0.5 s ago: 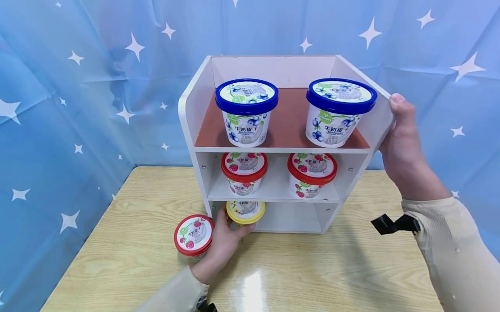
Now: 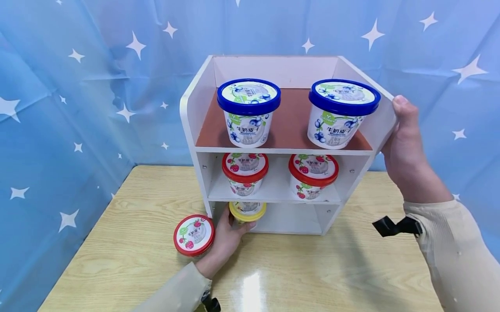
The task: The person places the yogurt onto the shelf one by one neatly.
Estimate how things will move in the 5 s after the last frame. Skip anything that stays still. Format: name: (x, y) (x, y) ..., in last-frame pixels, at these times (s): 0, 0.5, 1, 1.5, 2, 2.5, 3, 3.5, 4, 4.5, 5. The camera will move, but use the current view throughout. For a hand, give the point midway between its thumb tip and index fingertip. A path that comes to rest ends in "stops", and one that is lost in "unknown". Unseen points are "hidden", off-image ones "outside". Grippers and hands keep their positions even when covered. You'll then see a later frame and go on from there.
left hand: (251, 209) (249, 209) (248, 211) (248, 213) (246, 218) (245, 223) (248, 233) (254, 242) (240, 235) (220, 221) (203, 213)

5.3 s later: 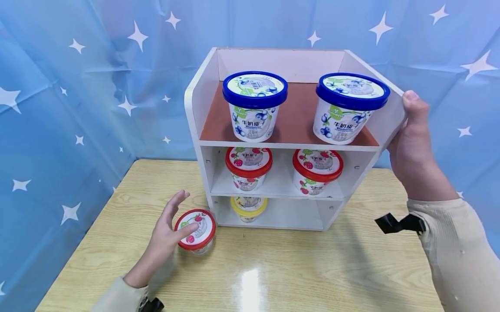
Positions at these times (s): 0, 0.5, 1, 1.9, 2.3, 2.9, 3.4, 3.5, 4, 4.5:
yogurt cup with red lid: (195, 231) (195, 231) (197, 231) (196, 230) (199, 230) (210, 231) (220, 233) (225, 234) (249, 237) (260, 232)
left hand: (197, 208) (197, 214) (197, 223) (198, 233) (203, 232) (213, 233) (223, 234) (227, 234) (248, 239) (259, 234)

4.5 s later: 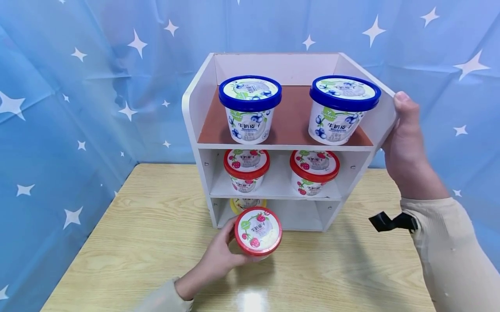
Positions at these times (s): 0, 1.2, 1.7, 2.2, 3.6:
yogurt cup with red lid: (258, 232) (290, 225) (296, 221) (302, 217) (303, 210)
left hand: (258, 234) (292, 228) (297, 223) (304, 217) (306, 209)

